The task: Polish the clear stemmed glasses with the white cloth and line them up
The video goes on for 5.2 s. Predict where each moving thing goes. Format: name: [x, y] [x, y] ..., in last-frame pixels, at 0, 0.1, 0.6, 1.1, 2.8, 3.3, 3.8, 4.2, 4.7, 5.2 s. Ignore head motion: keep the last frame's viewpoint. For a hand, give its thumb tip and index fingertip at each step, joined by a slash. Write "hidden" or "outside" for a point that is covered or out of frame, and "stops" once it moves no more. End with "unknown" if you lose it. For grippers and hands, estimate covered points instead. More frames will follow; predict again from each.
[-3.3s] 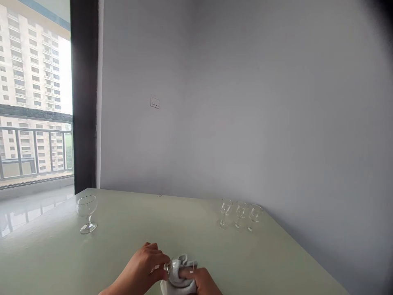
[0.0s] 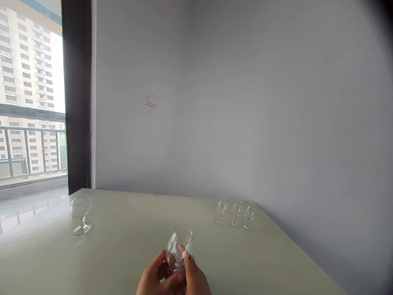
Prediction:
white cloth: [179, 262] [172, 269] [185, 281] [175, 275] [197, 267] [181, 260] [180, 269] [175, 272] [192, 252] [159, 283]
clear stemmed glass: [177, 255] [164, 245] [182, 259] [157, 240] hidden [177, 251] [171, 252] [165, 253] [158, 248] [156, 248]
left hand: [181, 269]/[175, 267] [173, 254]/[165, 257] [183, 278]/[174, 275] [166, 247]/[161, 248] unknown
right hand: [178, 284]/[177, 248] [178, 282]/[175, 251] [182, 282]/[179, 259] [187, 271]/[184, 271] [187, 259]/[181, 260] [185, 266]/[174, 261] [183, 261]/[173, 265] [170, 279]/[172, 265] [192, 255]/[189, 248] [169, 282]/[166, 284]

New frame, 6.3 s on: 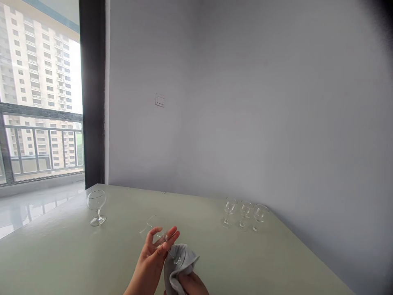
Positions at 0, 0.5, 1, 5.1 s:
white cloth: [185, 266] [183, 262] hidden [182, 273]
clear stemmed glass: [160, 239] [161, 247] [153, 235] [276, 224]
clear stemmed glass: [96, 207] [96, 207] [96, 207] [118, 206]
left hand: [164, 238]/[162, 231] [174, 251]/[163, 235] [164, 238]/[151, 228] [128, 204]/[125, 203]

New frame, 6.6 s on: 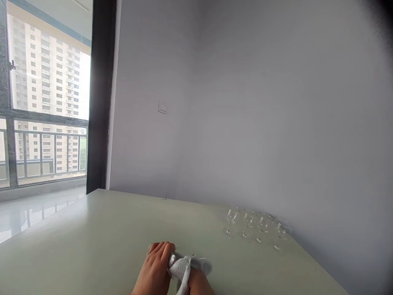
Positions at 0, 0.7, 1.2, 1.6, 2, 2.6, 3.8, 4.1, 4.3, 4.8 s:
white cloth: hidden [193, 264] [193, 263] [195, 256] [196, 260] [198, 266] [211, 262] [203, 278] [194, 277] [201, 250]
clear stemmed glass: [173, 260] [178, 267] [178, 269] [181, 251] [182, 262] [182, 268] [165, 230] [182, 250] [178, 245] [171, 239]
left hand: [164, 264]/[175, 259] [174, 271]/[175, 274] [178, 268]/[172, 280] [172, 252]/[178, 247] [179, 267]/[177, 273] [182, 276]/[175, 280] [164, 233]/[169, 241] [174, 255]/[181, 268] [175, 249]/[180, 262] [172, 242]/[176, 247]

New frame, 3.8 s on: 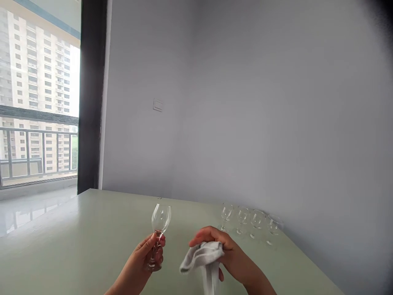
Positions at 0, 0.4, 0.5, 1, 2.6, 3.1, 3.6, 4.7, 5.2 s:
white cloth: [204, 261] [196, 277] [186, 276] [195, 248] [180, 258] [199, 238] [184, 250] [176, 269] [174, 268]
clear stemmed glass: [159, 229] [175, 249] [172, 245] [165, 238] [178, 245] [181, 253] hidden [177, 247] [165, 255]
left hand: [157, 233]/[163, 241] [167, 255]/[174, 268] [168, 249]/[173, 262] [165, 241]/[170, 246] [175, 255]/[174, 272] [178, 262]/[177, 280] unknown
right hand: [207, 252]/[196, 240] [190, 272]/[188, 276] [189, 285]/[189, 291] [199, 245]/[197, 219] [187, 252]/[181, 263] [194, 255]/[189, 237] [170, 268]/[163, 262] [177, 264]/[167, 261] [166, 269]/[163, 264]

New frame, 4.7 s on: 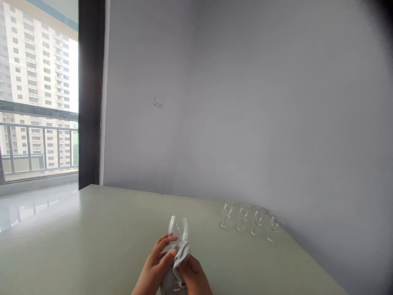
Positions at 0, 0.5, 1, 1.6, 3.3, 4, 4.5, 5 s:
white cloth: [177, 265] [175, 264] [183, 255] hidden [180, 267] [179, 280] [182, 263] [177, 271]
clear stemmed glass: [178, 243] [166, 250] [157, 239] [153, 236] [157, 240] [147, 263] [160, 275] [149, 271]
left hand: [175, 248]/[177, 242] [176, 252]/[175, 242] [166, 237]/[160, 230] [162, 233]/[155, 227] [160, 249]/[163, 257] [170, 254]/[167, 257] [175, 263]/[177, 266] [164, 251]/[167, 251]
right hand: [178, 260]/[168, 257] [167, 265]/[164, 259] [184, 247]/[179, 248] unknown

